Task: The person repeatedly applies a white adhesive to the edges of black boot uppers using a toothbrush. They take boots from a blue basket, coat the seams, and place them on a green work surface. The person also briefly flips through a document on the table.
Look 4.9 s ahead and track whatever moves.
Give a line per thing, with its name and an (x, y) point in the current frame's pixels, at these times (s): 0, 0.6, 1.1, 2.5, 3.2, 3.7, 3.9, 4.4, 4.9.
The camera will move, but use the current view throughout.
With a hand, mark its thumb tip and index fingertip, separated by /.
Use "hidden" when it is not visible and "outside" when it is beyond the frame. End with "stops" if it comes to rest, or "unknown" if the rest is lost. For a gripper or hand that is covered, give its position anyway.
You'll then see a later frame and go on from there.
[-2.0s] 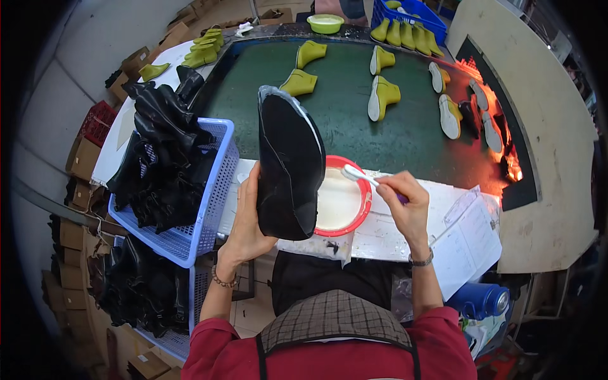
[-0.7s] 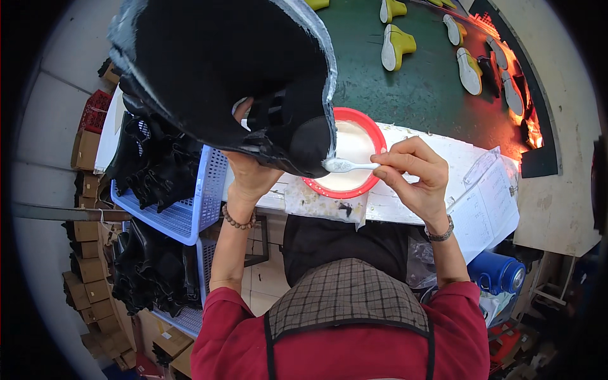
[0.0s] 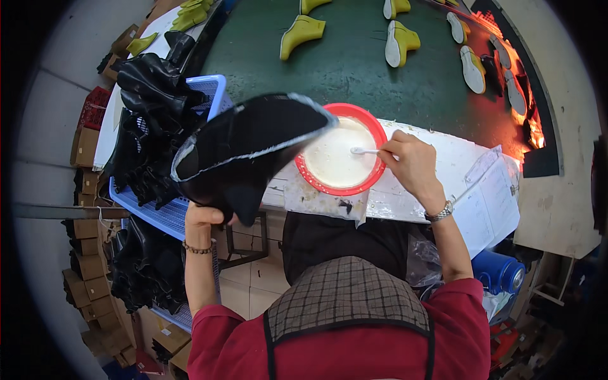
white and purple toothbrush: (376, 151) (364, 135) (345, 132) (439, 127) (438, 119) (402, 152) stops
black boot upper: (247, 152) (272, 189) (305, 201) (511, 122) stops
black boot upper: hidden hidden hidden hidden (142, 86) (152, 88) (122, 114) (148, 103) (151, 90)
left hand: (221, 217)/(244, 174) (202, 249)/(212, 193) (232, 245)/(281, 195) (494, 129)/(506, 114) (170, 80)/(163, 65) (145, 91)/(141, 73) (104, 144)/(98, 129) (145, 163)/(129, 152) (446, 225)/(469, 205)
right hand: (383, 151)/(386, 149) (369, 140)/(366, 130) (357, 135)/(350, 125) (437, 132)/(434, 133) (436, 135)/(433, 134) (403, 163)/(414, 145) (428, 174)/(443, 159) (462, 226)/(486, 226) (440, 239)/(471, 217)

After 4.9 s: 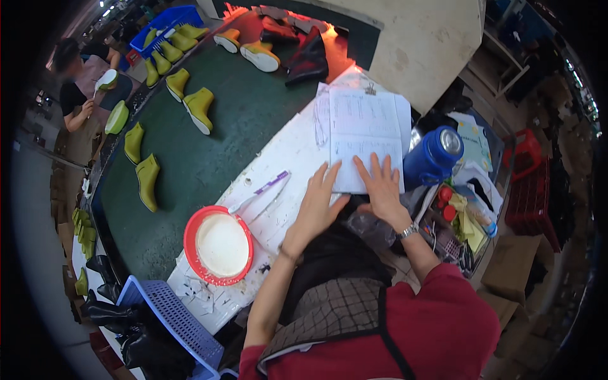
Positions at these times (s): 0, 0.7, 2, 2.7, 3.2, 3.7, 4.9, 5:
open notebook with clip: (366, 140) (385, 67) (388, 69) (372, 75) (353, 98) (348, 111) (339, 152) (339, 152)
left hand: (342, 195)/(337, 163) (341, 163)/(333, 142) unknown
right hand: (364, 198)/(361, 158) (402, 47)/(397, 36) (414, 55)/(409, 46) (396, 70)/(393, 57) (383, 94)/(378, 82) (375, 119)/(372, 108) (269, 197)/(250, 190) (262, 197)/(250, 192)

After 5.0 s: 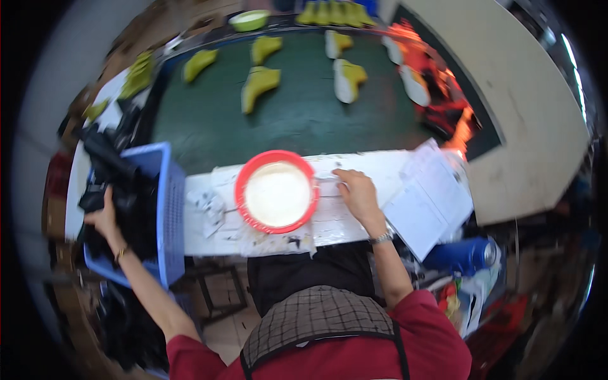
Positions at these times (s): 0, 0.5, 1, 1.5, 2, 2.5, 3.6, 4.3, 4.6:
white and purple toothbrush: (330, 178) (331, 177) (312, 178) (293, 193) (302, 169) (321, 179) (303, 156) (300, 205) (303, 200)
black boot upper: (103, 201) (170, 236) (244, 247) (226, 234) (211, 218) (220, 203) (244, 194) (219, 165) (228, 161)
left hand: (109, 187)/(89, 214) (162, 234)/(150, 228) (242, 234)/(239, 225) (219, 218)/(214, 208) (209, 210)/(201, 192) (239, 248)/(200, 207) (235, 255)/(212, 211) (221, 212)/(187, 175) (217, 214)/(200, 174)
right hand: (341, 185)/(335, 173) (337, 182)/(338, 176) (318, 184)/(316, 176) (296, 197)/(294, 187) (309, 170)/(307, 166) (326, 182)/(329, 177) (306, 162)/(304, 149) (307, 208)/(303, 195) (311, 204)/(309, 199)

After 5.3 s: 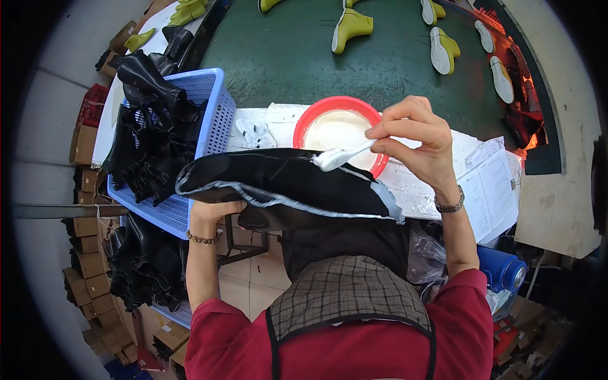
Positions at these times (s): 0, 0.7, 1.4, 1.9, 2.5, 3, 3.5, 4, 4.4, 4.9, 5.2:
white and purple toothbrush: (361, 149) (373, 143) (391, 137) (390, 150) (385, 92) (464, 148) (476, 144) (464, 125) (447, 97) (340, 136) (382, 135)
black boot upper: (290, 190) (299, 189) (293, 188) (311, 192) (353, 189) (506, 72) (487, 88) stops
black boot upper: (152, 83) (152, 83) (152, 83) (152, 83) (152, 83) (152, 83) (152, 83) (137, 86) (136, 97) (316, 230) (277, 222)
left hand: (237, 202)/(233, 168) (254, 208)/(250, 171) (250, 215)/(248, 172) (267, 217)/(273, 179) (304, 211)/(321, 181) (489, 83)/(482, 66) (454, 51)/(458, 30) (174, 88)/(141, 76) (133, 106)/(118, 74) (275, 234)/(306, 199) (273, 205)/(292, 205)
right hand: (373, 150)/(374, 135) (382, 148)/(383, 135) (400, 139)/(402, 136) (401, 152)/(402, 139) (398, 98)/(396, 89) (473, 141)/(470, 138) (476, 141)/(473, 138) (469, 121)/(463, 115) (441, 112)/(442, 106) (333, 172)/(340, 166) (382, 148)/(388, 138)

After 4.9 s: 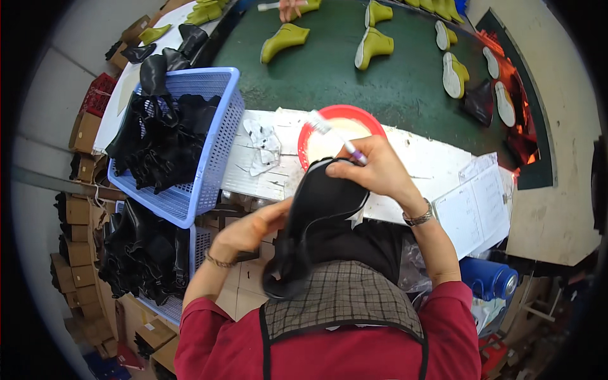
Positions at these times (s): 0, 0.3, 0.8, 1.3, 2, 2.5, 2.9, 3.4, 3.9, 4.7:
white and purple toothbrush: (340, 139) (379, 142) (383, 144) (358, 158) (375, 144) (378, 147) (386, 152) (373, 132) (355, 166) (361, 146)
black boot upper: (313, 223) (276, 215) (289, 193) (282, 175) (262, 137) (269, 143) (270, 139) (312, 126) (301, 95) (236, 116)
left hand: (275, 224)/(304, 198) (273, 199)/(291, 203) (297, 193)/(295, 175) (287, 163)/(284, 152) (267, 117)/(242, 102) (263, 187)/(253, 138) (248, 196)/(245, 143) (298, 186)/(269, 132) (282, 142)/(265, 105) (227, 166)/(200, 130)
right hand: (332, 171)/(339, 166) (379, 154)/(384, 146) (393, 148)/(394, 143) (364, 162)/(365, 152) (381, 146)/(381, 142) (389, 151)/(391, 148) (392, 157)/(394, 152) (379, 140)/(381, 128) (366, 172)/(368, 168) (374, 149)/(377, 145)

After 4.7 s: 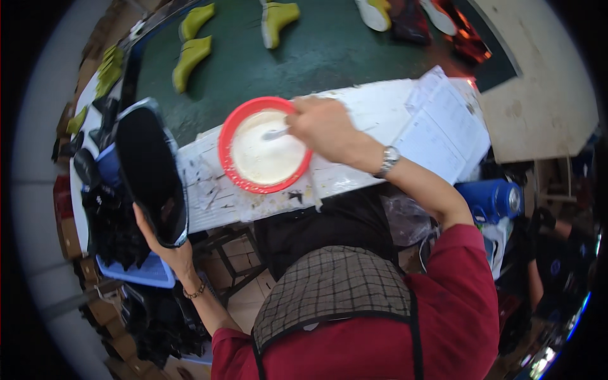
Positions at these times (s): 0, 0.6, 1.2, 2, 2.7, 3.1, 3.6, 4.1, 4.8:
white and purple toothbrush: (283, 133) (286, 118) (265, 137) (259, 94) (396, 62) (395, 60) (349, 45) (221, 98) (289, 125)
black boot upper: (152, 173) (218, 206) (240, 205) (262, 185) outside outside stops
black boot upper: (87, 171) (87, 171) (87, 171) (87, 171) (87, 171) (87, 171) (86, 182) (241, 233) (244, 225)
left hand: (175, 216)/(135, 199) (200, 246)/(188, 220) (192, 229)/(194, 199) (239, 238)/(260, 216) (363, 4)/(362, 6) (374, 20)/outside (88, 200)/(79, 187) (227, 252)/(250, 230) (237, 221)/(242, 216)
right hand: (297, 129)/(299, 123) (296, 121)/(293, 114) (277, 136)/(271, 127) (271, 92)/(266, 86) (390, 67)/(384, 66) (394, 59)/(386, 61) (351, 44)/(343, 44) (219, 158)/(221, 142) (299, 125)/(298, 118)

